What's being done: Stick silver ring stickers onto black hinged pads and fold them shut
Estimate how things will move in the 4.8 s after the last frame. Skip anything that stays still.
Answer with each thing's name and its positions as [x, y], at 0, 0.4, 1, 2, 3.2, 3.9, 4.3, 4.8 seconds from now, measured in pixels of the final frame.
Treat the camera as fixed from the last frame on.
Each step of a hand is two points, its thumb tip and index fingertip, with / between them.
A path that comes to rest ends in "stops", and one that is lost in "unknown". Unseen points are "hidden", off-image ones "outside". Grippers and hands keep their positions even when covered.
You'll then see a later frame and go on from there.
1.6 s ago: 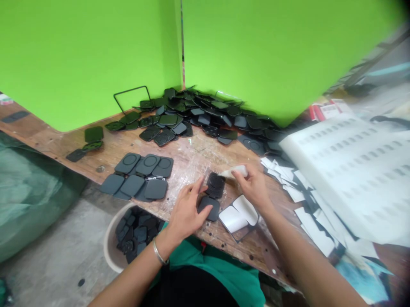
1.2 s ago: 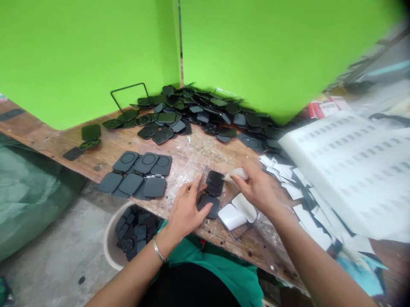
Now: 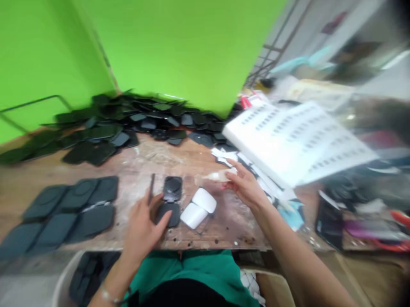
small white glue bottle: [220, 177] [331, 196] [312, 202] stops
black hinged pad: [171, 201] [173, 198] [171, 200] [171, 203] [169, 207] [170, 202] [166, 194] [165, 224]
black cover plate with raised circle: [152, 187] [147, 186] [145, 188] [146, 190] [147, 189] [186, 183] [202, 183] [185, 202]
silver ring sticker: hidden hidden hidden [246, 135] [171, 189] [171, 187] [170, 183] hidden
left hand: [169, 210]/[162, 193] [170, 206]/[160, 191] [165, 207]/[156, 194] [161, 208]/[156, 196] [161, 211]/[158, 197] [182, 210]/[157, 183] [167, 207]/[152, 177] [168, 216]/[174, 207]
right hand: [227, 174]/[226, 167] [319, 194]/[324, 194] unknown

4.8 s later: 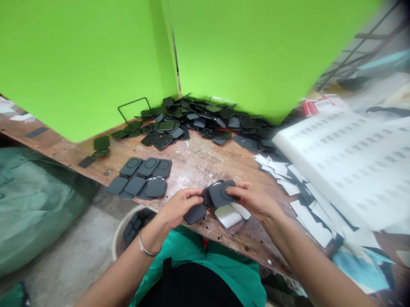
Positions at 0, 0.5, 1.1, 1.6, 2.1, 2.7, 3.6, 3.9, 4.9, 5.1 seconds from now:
black cover plate with raised circle: [224, 194] [219, 200] [219, 202] [219, 202] [219, 201] [219, 199] [215, 191] stops
left hand: [207, 201]/[211, 195] [207, 207]/[214, 203] [207, 208]/[214, 204] [208, 208]/[214, 203] [208, 207]/[215, 203] [210, 202]/[213, 199] [207, 195]/[211, 191] stops
right hand: [225, 190]/[224, 191] [219, 198]/[219, 197] [220, 198]/[219, 199] [220, 198]/[219, 198] [220, 198]/[219, 198] [221, 195]/[221, 199] [230, 195]/[224, 177] [232, 189]/[237, 187] [230, 185]/[237, 180] [221, 185]/[228, 176]

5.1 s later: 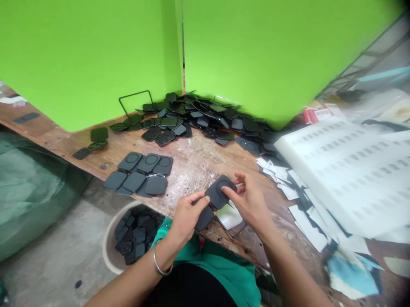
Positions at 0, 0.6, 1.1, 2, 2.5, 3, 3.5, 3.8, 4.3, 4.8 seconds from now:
black hinged pad: [211, 206] [149, 178] hidden hidden hidden hidden hidden hidden hidden hidden
black cover plate with raised circle: [220, 192] [155, 167] hidden hidden hidden hidden hidden hidden hidden hidden
bunch of black hinged pads with covers: [140, 174] [140, 174] [151, 175] [153, 175] [162, 176] [169, 176] [184, 174] [192, 173] [192, 174] [200, 171]
left hand: [213, 198]/[214, 193] [146, 174]/[148, 172] [125, 171]/[122, 168] [137, 172]/[134, 167] [151, 171]/[145, 169] [162, 172]/[155, 170] [175, 170]/[175, 171] [188, 165]/[185, 171] [200, 179]/[189, 162] [190, 188]/[197, 158]
right hand: [225, 186]/[232, 177] [200, 176]/[198, 188] [150, 190]/[152, 175] [159, 182]/[160, 168] [164, 177]/[168, 165] [175, 173]/[182, 160] [191, 167]/[193, 162] [194, 166]/[194, 163] [195, 169]/[193, 166] [209, 159]/[207, 156]

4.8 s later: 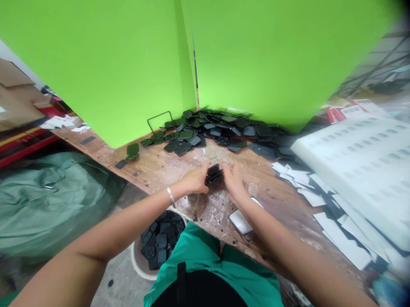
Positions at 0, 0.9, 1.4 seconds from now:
bunch of black hinged pads with covers: [215, 177] [197, 180] [199, 182]
left hand: [205, 190]/[210, 163] [199, 189]/[189, 171] [199, 191]/[194, 173]
right hand: [221, 164]/[220, 162] [209, 165]/[210, 169] [210, 164]/[210, 173]

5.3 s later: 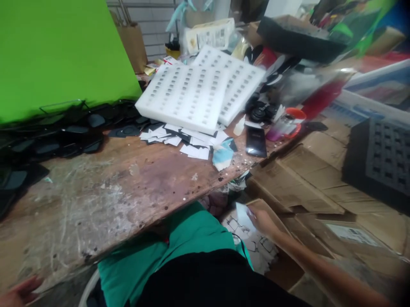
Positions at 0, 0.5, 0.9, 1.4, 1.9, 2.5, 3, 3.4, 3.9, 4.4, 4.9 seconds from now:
blue and white cloth: [223, 154] [223, 154] [223, 154] [223, 154] [223, 154] [223, 154] [223, 154] [203, 162] [139, 173] [131, 177] [126, 180]
black hinged pad: hidden hidden hidden hidden [88, 174] [91, 199] [126, 205] [130, 194] [125, 203] [109, 210] [120, 220]

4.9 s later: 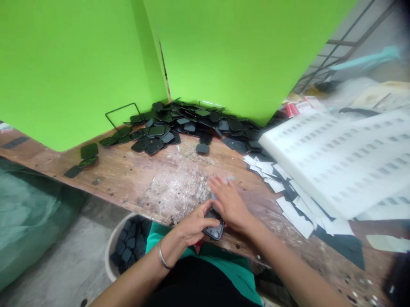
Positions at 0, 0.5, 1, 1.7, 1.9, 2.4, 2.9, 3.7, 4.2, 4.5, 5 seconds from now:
blue and white cloth: [224, 183] [223, 178] [215, 197] [203, 153] [206, 163] [217, 205] [219, 196] [226, 197] [228, 192] [227, 192] [216, 170]
black hinged pad: [215, 220] [215, 218] [206, 219] [183, 183] [181, 182] [177, 189] stops
black hinged pad: [204, 144] [204, 144] [204, 144] [204, 144] [205, 142] [195, 171] [203, 190] [204, 202] [203, 202] [203, 202] hidden
black hinged pad: [89, 156] [89, 156] [89, 156] [89, 156] [89, 156] [89, 156] [89, 156] [89, 156] [89, 159] [108, 160] [199, 196]
left hand: [224, 224]/[222, 206] [223, 229]/[226, 209] [216, 228]/[222, 204] [186, 192]/[183, 176] [184, 187]/[184, 173] [200, 173]/[204, 166] [211, 196]/[210, 179] [189, 201]/[184, 183] [89, 159]/[83, 161] [109, 165]/[113, 164] [202, 199]/[203, 188]
right hand: [214, 198]/[206, 183] [220, 186]/[214, 185] [211, 189]/[204, 186] [197, 154]/[201, 146] [204, 151]/[206, 153] [209, 184]/[209, 191] [211, 192]/[206, 183] [210, 183]/[217, 184] [219, 182]/[221, 184] [217, 182]/[221, 181] [214, 186]/[203, 184]

